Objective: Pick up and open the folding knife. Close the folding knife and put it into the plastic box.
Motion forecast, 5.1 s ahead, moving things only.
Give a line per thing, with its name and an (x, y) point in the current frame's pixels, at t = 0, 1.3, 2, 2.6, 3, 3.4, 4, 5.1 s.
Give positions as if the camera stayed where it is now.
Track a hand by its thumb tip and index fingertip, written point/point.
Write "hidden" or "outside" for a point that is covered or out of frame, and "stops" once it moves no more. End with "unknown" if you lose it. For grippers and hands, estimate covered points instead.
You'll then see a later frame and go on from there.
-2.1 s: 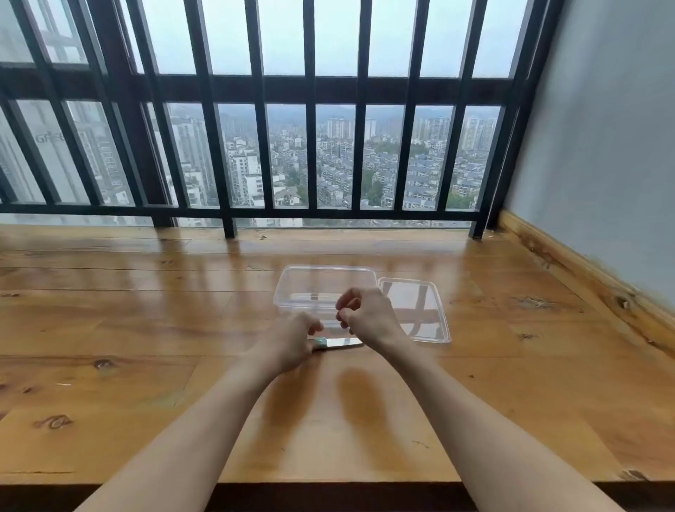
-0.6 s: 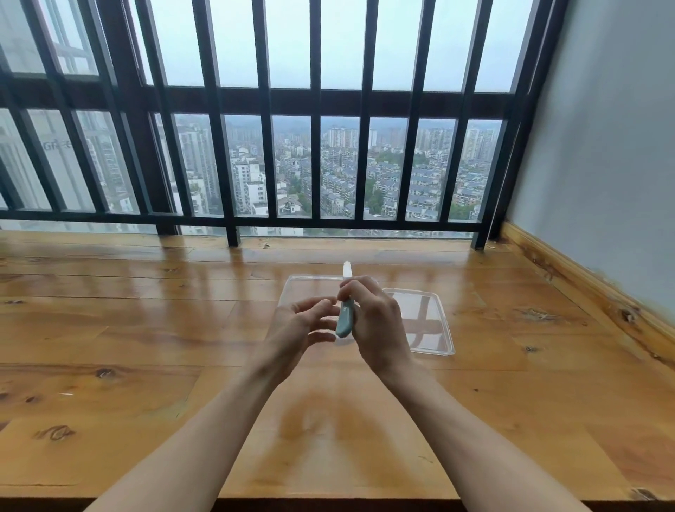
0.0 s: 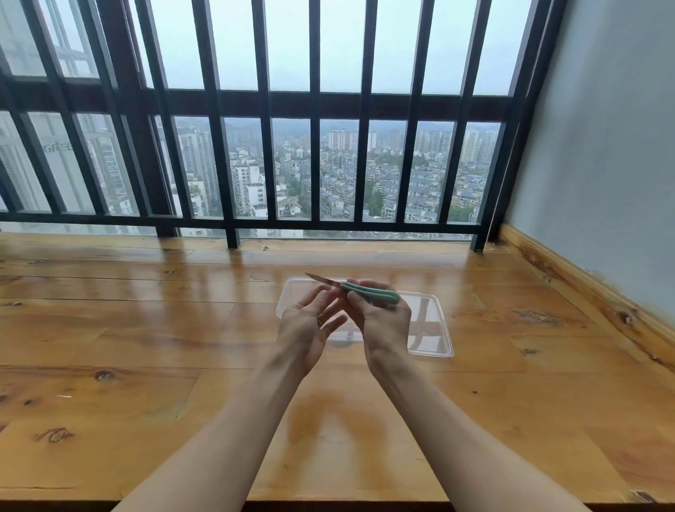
folding knife with teal handle: (362, 290) (357, 303) (350, 303) (352, 302) (355, 302) (351, 303) (344, 306) (339, 307)
left hand: (330, 291)/(337, 284) (316, 301)/(329, 298) (314, 295)/(332, 300) (324, 284)/(336, 291) (347, 285)/(359, 290) (353, 292)/(357, 283) (348, 291)/(345, 282) (343, 294)/(340, 282)
right hand: (347, 297)/(355, 285) (366, 304)/(385, 294) (360, 297)/(375, 277) (358, 302)/(362, 284) (352, 311)/(347, 283) (347, 309)/(343, 281) (341, 315)/(334, 283) (337, 310)/(330, 282)

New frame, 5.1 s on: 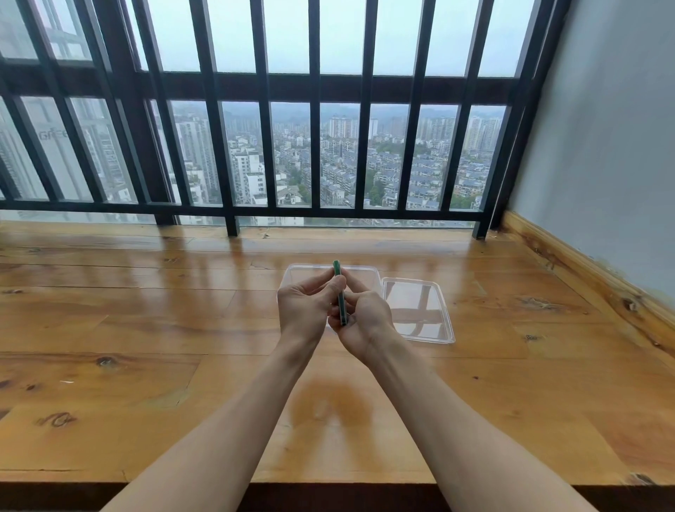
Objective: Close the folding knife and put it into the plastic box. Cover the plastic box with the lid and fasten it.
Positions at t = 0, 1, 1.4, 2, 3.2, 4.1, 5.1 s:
folding knife with teal handle: (340, 293) (328, 284) (342, 281) (345, 286) (313, 300) (317, 305) hidden
left hand: (344, 280)/(341, 269) (325, 273)/(322, 276) (328, 276)/(323, 277) (349, 297)/(341, 292) (326, 297)/(316, 290) (329, 286)/(317, 289) (335, 302)/(340, 304)
right hand: (338, 297)/(331, 268) (328, 287)/(338, 288) (343, 279)/(354, 279) (344, 291)/(344, 288) (349, 304)/(336, 296) (350, 304)/(338, 296) (391, 326)/(391, 323)

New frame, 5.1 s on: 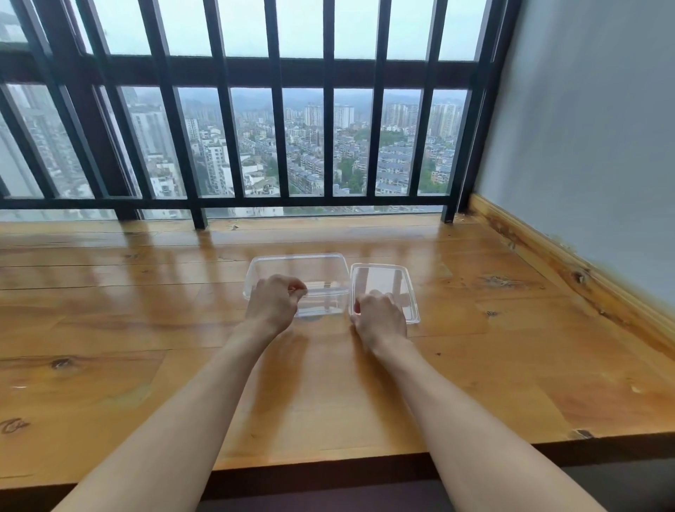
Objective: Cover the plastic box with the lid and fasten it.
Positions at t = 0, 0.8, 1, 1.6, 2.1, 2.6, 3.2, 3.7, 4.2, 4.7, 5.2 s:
clear plastic lid: (384, 290) (380, 272) (379, 267) (316, 226) (298, 238) (301, 241) (304, 276) stops
left hand: (302, 289)/(306, 292) (304, 291)/(309, 293) (307, 292)/(310, 293) (301, 292)/(307, 290) (237, 243)/(239, 233) (244, 253)/(241, 242) (252, 277)/(258, 278) (250, 281)/(258, 282) (247, 282)/(256, 281) (247, 283)/(255, 301) (250, 280)/(251, 277)
right hand: (358, 310)/(358, 308) (386, 290)/(372, 278) (388, 279)/(375, 269) (345, 245)/(348, 244) (344, 233)/(359, 223) (355, 250)/(359, 234) (360, 278)/(358, 273) (361, 274)/(357, 276) (352, 257)/(348, 265) (356, 266)/(348, 270) (358, 272)/(354, 280)

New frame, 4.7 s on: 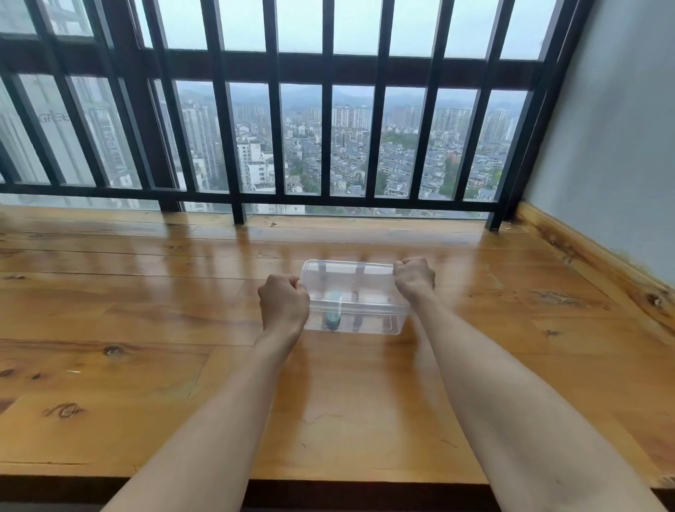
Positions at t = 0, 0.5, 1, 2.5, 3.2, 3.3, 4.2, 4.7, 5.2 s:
left hand: (295, 283)/(303, 302) (298, 280)/(298, 277) (295, 286)/(300, 308) (309, 259)/(313, 266) (307, 265)/(308, 270) (309, 263)/(308, 267) (344, 267)/(334, 259) (345, 277)/(336, 258) (342, 261)/(334, 246)
right hand: (405, 272)/(397, 275) (407, 278)/(401, 286) (410, 282)/(399, 288) (407, 290)/(408, 290) (394, 265)/(394, 275) (390, 262)/(390, 273) (355, 272)/(360, 262) (351, 277)/(359, 260) (354, 260)/(356, 247)

